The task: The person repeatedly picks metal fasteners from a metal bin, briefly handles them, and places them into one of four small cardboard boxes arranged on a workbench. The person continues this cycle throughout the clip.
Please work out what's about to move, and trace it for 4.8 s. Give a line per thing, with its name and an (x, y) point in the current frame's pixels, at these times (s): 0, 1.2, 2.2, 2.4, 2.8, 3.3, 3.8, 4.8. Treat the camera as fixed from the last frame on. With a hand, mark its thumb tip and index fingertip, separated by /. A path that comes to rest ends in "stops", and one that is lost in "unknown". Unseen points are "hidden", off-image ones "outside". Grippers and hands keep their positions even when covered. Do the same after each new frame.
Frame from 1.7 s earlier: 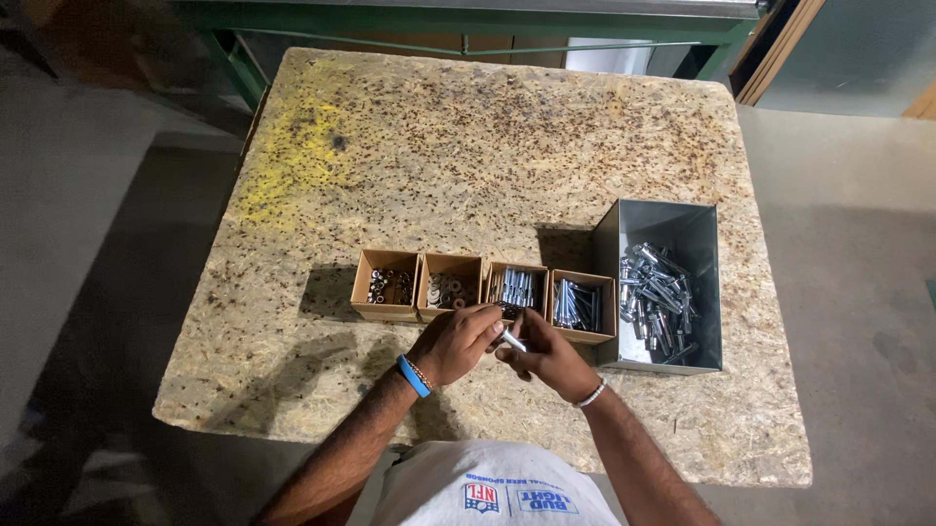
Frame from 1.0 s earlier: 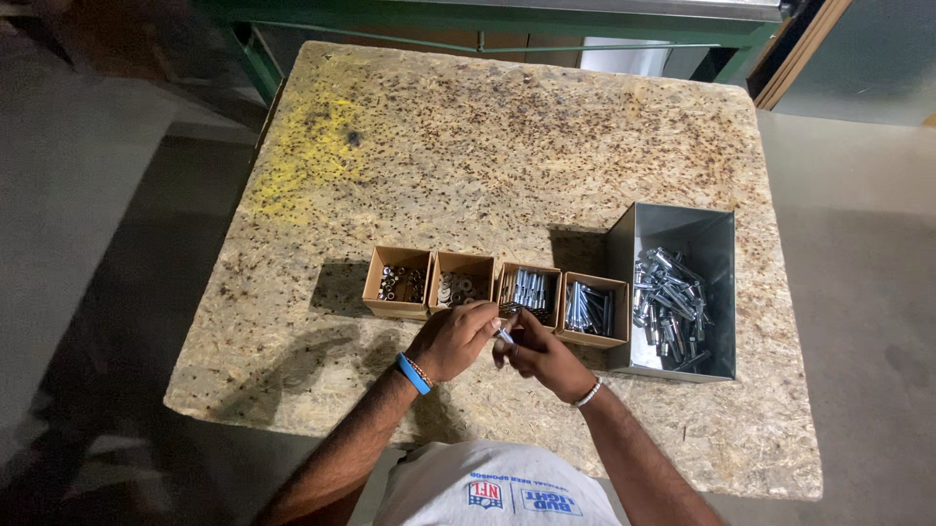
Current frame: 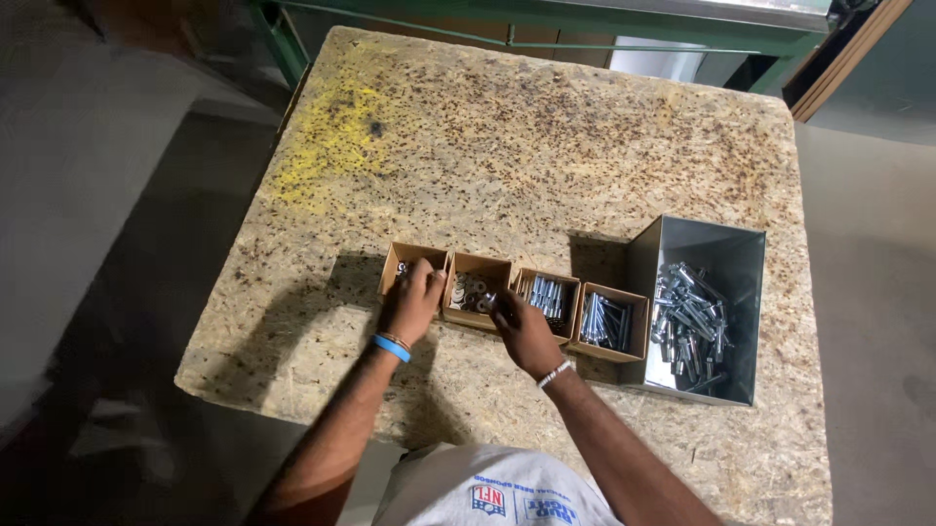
silver sleeve anchor bolt: (491, 301) (590, 349) hidden hidden hidden hidden hidden hidden
silver sleeve anchor bolt: hidden hidden hidden hidden hidden (609, 325) (539, 365) (524, 332)
left hand: (439, 273)/(436, 290) (556, 290)/(543, 291) (527, 325)/(518, 338) (532, 339)/(523, 353) (517, 342)/(508, 361) (546, 354)/(544, 352) (526, 358)/(528, 354) (512, 323)/(519, 328)
right hand: (491, 313)/(492, 305) (584, 358)/(581, 347) (691, 332)/(697, 321) (674, 321)/(678, 307) (691, 318)/(689, 317) (624, 335)/(616, 325) (538, 375)/(535, 367) (531, 335)/(515, 332)

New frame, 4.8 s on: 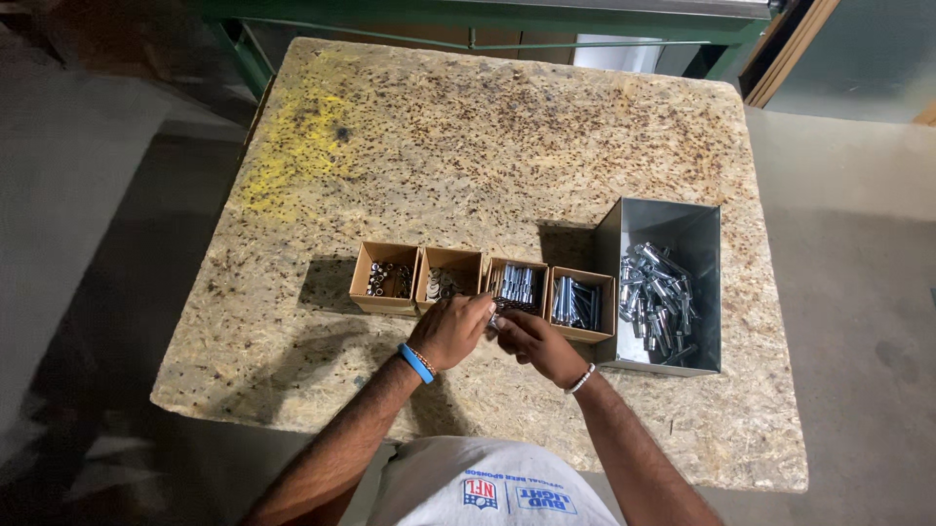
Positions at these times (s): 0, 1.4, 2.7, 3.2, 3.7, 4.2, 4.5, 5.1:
silver sleeve anchor bolt: (497, 320) (469, 280) (587, 297) hidden hidden hidden hidden hidden
silver sleeve anchor bolt: hidden hidden hidden hidden hidden (539, 330) (529, 336) (511, 341)
left hand: (484, 311)/(491, 316) (397, 278)/(395, 267) (534, 303)/(524, 307) (513, 332)/(505, 352) (526, 341)/(515, 355) (533, 339)/(534, 322) (517, 341)/(521, 331) (498, 334)/(505, 328)
right hand: (504, 322)/(489, 322) (468, 296)/(474, 283) (577, 294)/(585, 293) (691, 314)/(694, 310) (690, 310)/(693, 307) (547, 338)/(542, 329) (528, 338)/(516, 346) (508, 352)/(507, 341)

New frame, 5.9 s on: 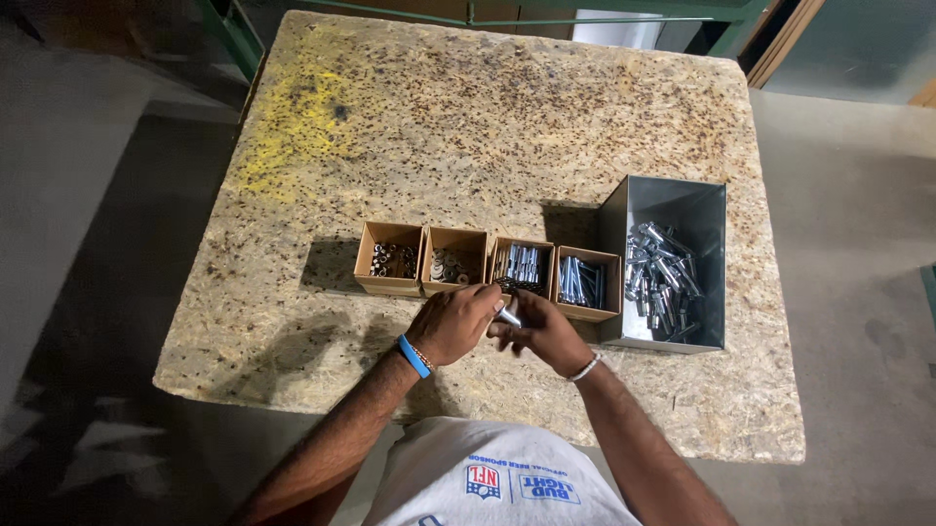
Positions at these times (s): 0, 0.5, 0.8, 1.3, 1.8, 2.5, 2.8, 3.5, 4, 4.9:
silver sleeve anchor bolt: (507, 317) (499, 315) (488, 300) (485, 293) (471, 256) (529, 315) (581, 307) hidden hidden hidden
left hand: (487, 308)/(504, 298) (485, 293)/(490, 297) (484, 291)/(473, 301) (449, 263)/(440, 291) (393, 266)/(390, 242) (511, 265)/(507, 272) (538, 267)/(525, 271) (497, 274)/(485, 292) (490, 298)/(481, 314) (493, 306)/(487, 311)
right hand: (496, 338)/(502, 322) (498, 308)/(495, 312) (493, 311)/(490, 299) (491, 309)/(482, 304) (463, 260)/(467, 257) (519, 334)/(525, 316) (574, 310)/(576, 303) (592, 273)/(591, 264) (659, 310)/(657, 306) (684, 288)/(686, 283)

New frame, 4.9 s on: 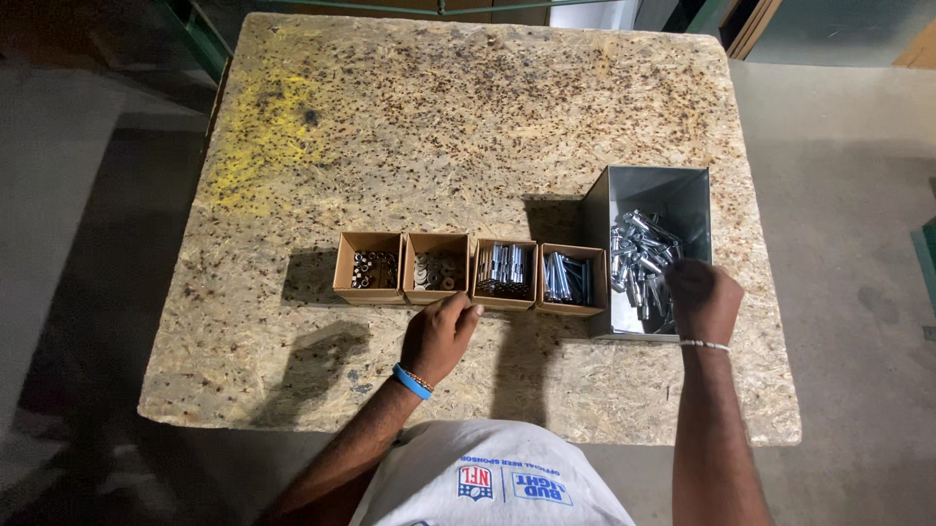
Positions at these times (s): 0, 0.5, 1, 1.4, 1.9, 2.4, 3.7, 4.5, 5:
silver sleeve anchor bolt: hidden (520, 307) (509, 320) (496, 320) (490, 316) (488, 307) (459, 262) (545, 303) (579, 291)
left hand: (475, 310)/(470, 315) (512, 327)/(504, 328) (496, 313)/(489, 317) (491, 317)/(483, 324) (482, 300)/(476, 314) (477, 297)/(469, 314) (384, 270)/(372, 251) (519, 259)/(508, 269) (506, 255)/(498, 267)
right hand: (670, 276)/(672, 270) (534, 296)/(536, 286) (514, 310)/(496, 303) (498, 339)/(511, 300) (496, 312)/(494, 326) (484, 326)/(486, 313) (452, 276)/(460, 261) (537, 319)/(537, 308) (569, 292)/(578, 283)

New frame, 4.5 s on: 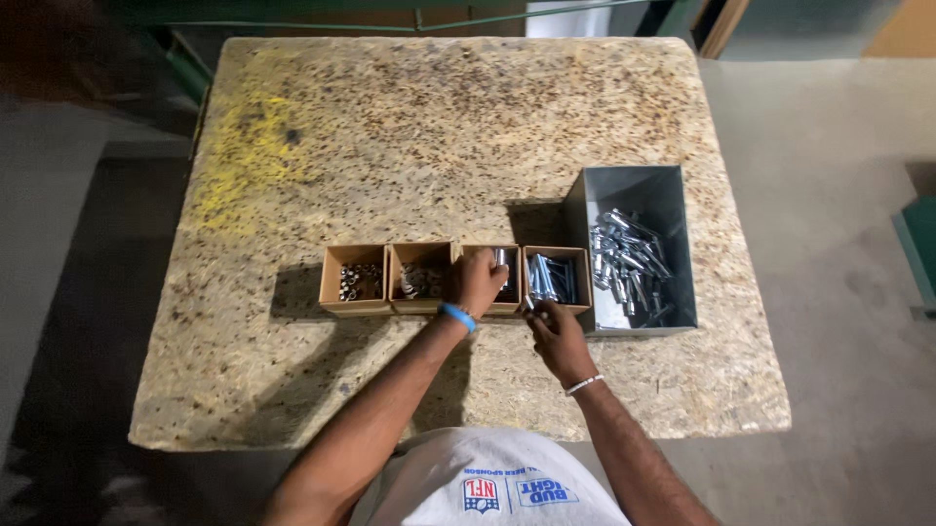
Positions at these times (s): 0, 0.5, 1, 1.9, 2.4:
silver sleeve anchor bolt: (531, 305) (564, 291) hidden hidden hidden
left hand: (503, 263)/(492, 274) (489, 261)/(482, 273) (469, 291)/(459, 288) (477, 297)/(509, 236) (513, 306)/(514, 284)
right hand: (524, 322)/(523, 311) (553, 293)/(562, 284) (553, 269)/(555, 255) (614, 264)/(614, 250) (618, 266)/(615, 251)

